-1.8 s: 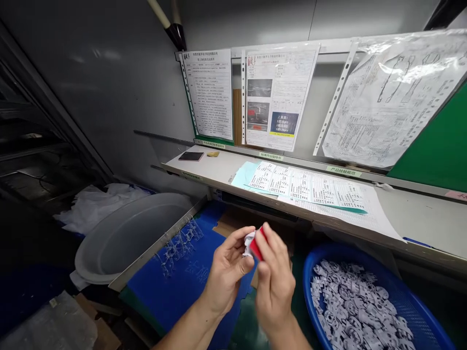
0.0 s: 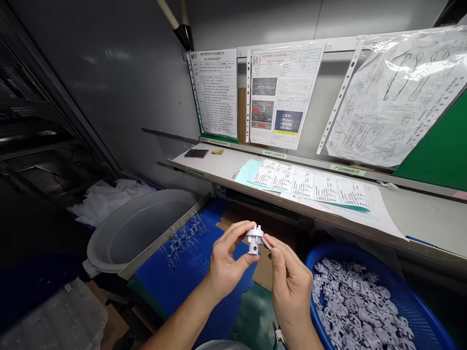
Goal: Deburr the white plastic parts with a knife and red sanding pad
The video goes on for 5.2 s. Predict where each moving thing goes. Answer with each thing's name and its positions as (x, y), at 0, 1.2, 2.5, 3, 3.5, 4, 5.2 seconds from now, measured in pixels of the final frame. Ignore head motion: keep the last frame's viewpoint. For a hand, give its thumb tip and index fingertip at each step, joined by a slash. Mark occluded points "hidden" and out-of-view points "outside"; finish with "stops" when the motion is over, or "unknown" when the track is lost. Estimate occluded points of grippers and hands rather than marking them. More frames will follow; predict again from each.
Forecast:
white plastic part: (255, 239) (247, 241) (253, 242) (246, 241) (253, 241) (247, 232) (250, 233)
red sanding pad: (267, 244) (260, 242) (269, 240) (276, 229) (265, 242) (266, 247) (274, 245)
left hand: (260, 255)/(255, 226) (253, 260)/(249, 232) (257, 258)/(252, 236) (252, 255)/(247, 231) (256, 256)/(253, 231) (252, 249)/(245, 226) (254, 252)/(246, 223)
right hand: (274, 253)/(264, 238) (269, 251)/(261, 248) (278, 242)/(267, 240) (285, 229)/(280, 230) (272, 244)/(261, 242) (270, 253)/(260, 249) (272, 262)/(271, 242)

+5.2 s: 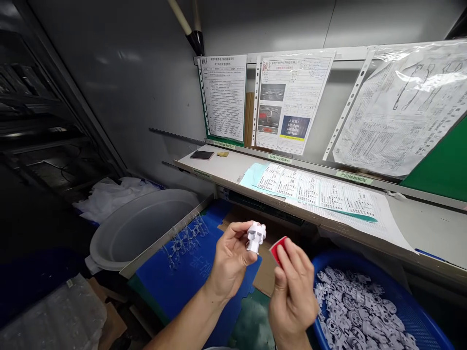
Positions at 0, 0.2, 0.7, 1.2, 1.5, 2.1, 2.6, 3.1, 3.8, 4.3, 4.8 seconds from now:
white plastic part: (256, 237) (261, 242) (262, 244) (265, 245) (263, 246) (265, 249) (259, 242) (256, 254) (249, 254) (255, 266) (252, 257)
red sanding pad: (279, 250) (273, 238) (281, 244) (279, 238) (274, 231) (270, 242) (297, 247) (266, 253) (283, 241) (271, 256) (289, 242)
left hand: (260, 256)/(252, 226) (267, 266)/(258, 233) (269, 267)/(256, 233) (273, 268)/(259, 236) (273, 265)/(258, 236) (273, 272)/(269, 240) (260, 260)/(261, 228) (262, 266)/(264, 239) (248, 267)/(251, 240) (259, 281)/(264, 252) (250, 271)/(254, 241)
right hand: (277, 268)/(277, 247) (274, 262)/(274, 246) (288, 254)/(284, 244) (281, 246)/(287, 235) (280, 239)/(279, 231) (291, 258)/(274, 252) (299, 264)/(295, 241) (270, 260)/(270, 233) (281, 264)/(276, 247) (275, 285)/(264, 279) (292, 257)/(288, 234)

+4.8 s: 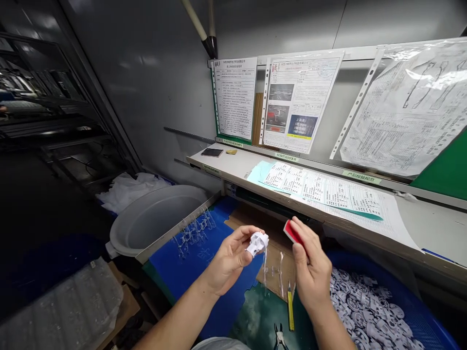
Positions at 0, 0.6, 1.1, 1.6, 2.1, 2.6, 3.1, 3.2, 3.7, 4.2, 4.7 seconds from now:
white plastic part: (258, 244) (254, 237) (258, 228) (266, 237) (261, 222) (250, 219) (262, 226) (263, 228) (256, 234) (248, 238) (260, 251)
red sanding pad: (293, 233) (259, 226) (263, 242) (272, 219) (268, 234) (254, 237) (267, 241) (275, 241) (281, 238) (271, 286) (260, 294)
left hand: (255, 254)/(259, 231) (255, 241)/(259, 227) (254, 231)/(259, 223) (264, 235)/(266, 224) (262, 229)/(258, 214) (247, 221)/(251, 212) (256, 229)/(260, 215) (265, 238)/(262, 218) (262, 247)/(255, 220) (249, 251)/(238, 220) (256, 259)/(259, 226)
right hand: (295, 246)/(292, 225) (262, 252)/(264, 225) (267, 249)/(272, 224) (272, 240)/(273, 217) (272, 246)/(274, 223) (258, 248)/(258, 225) (272, 244)/(262, 237) (282, 242)/(271, 237) (282, 246)/(276, 235) (275, 256)/(272, 258) (262, 262)/(264, 252)

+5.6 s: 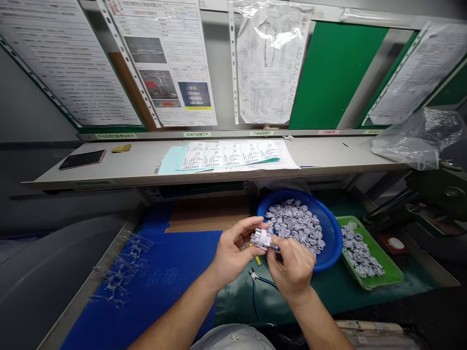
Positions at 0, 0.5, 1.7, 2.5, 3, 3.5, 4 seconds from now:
white plastic part: (262, 239) (295, 239) hidden hidden hidden hidden hidden
red sanding pad: (277, 250) (298, 267) (322, 285) hidden hidden hidden (268, 269)
clear plastic molding with runner: (236, 246) (236, 246) (236, 246) (243, 246) (148, 323) (113, 302) (109, 304)
left hand: (266, 251)/(261, 221) (301, 249)/(304, 228) (260, 262)/(255, 255) (242, 240)/(241, 241) (136, 317)/(133, 321) (110, 289)/(110, 285) (113, 295)/(119, 289)
right hand: (273, 243)/(270, 242) (293, 245)/(299, 249) (322, 261)/(319, 273) (254, 259)/(258, 254) (256, 257)/(259, 260) (248, 259)/(253, 258) (279, 229)/(284, 228)

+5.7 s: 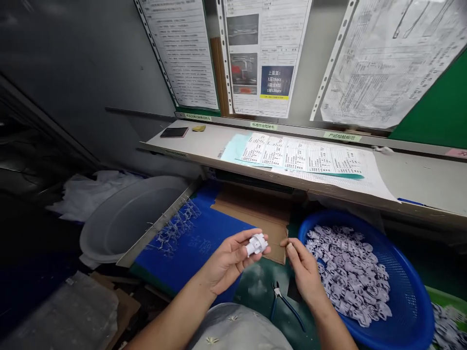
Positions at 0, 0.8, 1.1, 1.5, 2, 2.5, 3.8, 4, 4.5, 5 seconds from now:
yellow-handled knife: hidden (267, 244) (254, 247) (257, 247) (257, 248) (261, 248) (270, 245) stops
white plastic part: (256, 245) (239, 259) (232, 246) (239, 247) (239, 246) (243, 242) (252, 242) (251, 240) stops
left hand: (249, 249)/(260, 232) (228, 257)/(249, 241) (219, 242)/(236, 234) (227, 245)/(242, 237) (227, 243)/(245, 233) (233, 243)/(250, 226) (247, 261)/(257, 228) (246, 261)/(256, 227) (248, 261)/(254, 225) (248, 262)/(251, 223)

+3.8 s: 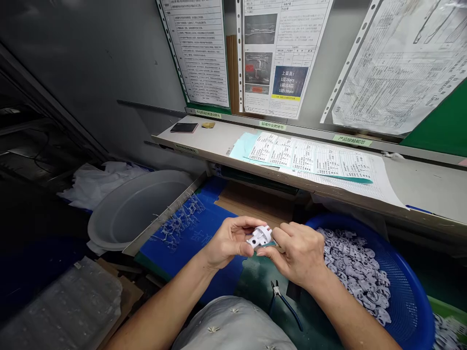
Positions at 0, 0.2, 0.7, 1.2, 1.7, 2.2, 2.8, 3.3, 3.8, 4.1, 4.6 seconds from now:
yellow-handled knife: (276, 242) (277, 240) (278, 242) (279, 240) (270, 234) (266, 239) (274, 225) (276, 221) (275, 222) (273, 231) (272, 230)
white plastic part: (260, 237) (259, 236) (260, 235) (258, 233) (254, 227) (254, 226) (257, 226) (256, 221) (259, 217) (261, 227) (259, 224)
left hand: (256, 255)/(264, 225) (255, 255)/(264, 224) (256, 255)/(262, 221) (256, 256)/(259, 219) (255, 250)/(251, 214) (250, 246)/(249, 211) (245, 223)/(261, 215) (244, 223)/(258, 211) (250, 213)/(261, 208) (258, 234)/(269, 218) (247, 220)/(260, 214)
right hand: (258, 246)/(279, 248) (257, 247)/(278, 245) (259, 244)/(278, 246) (257, 244)/(280, 248) (254, 233)/(266, 248) (253, 234)/(261, 245) (256, 239)/(280, 225) (260, 229)/(283, 227) (261, 230)/(275, 219) (264, 241)/(266, 219) (259, 235)/(280, 232)

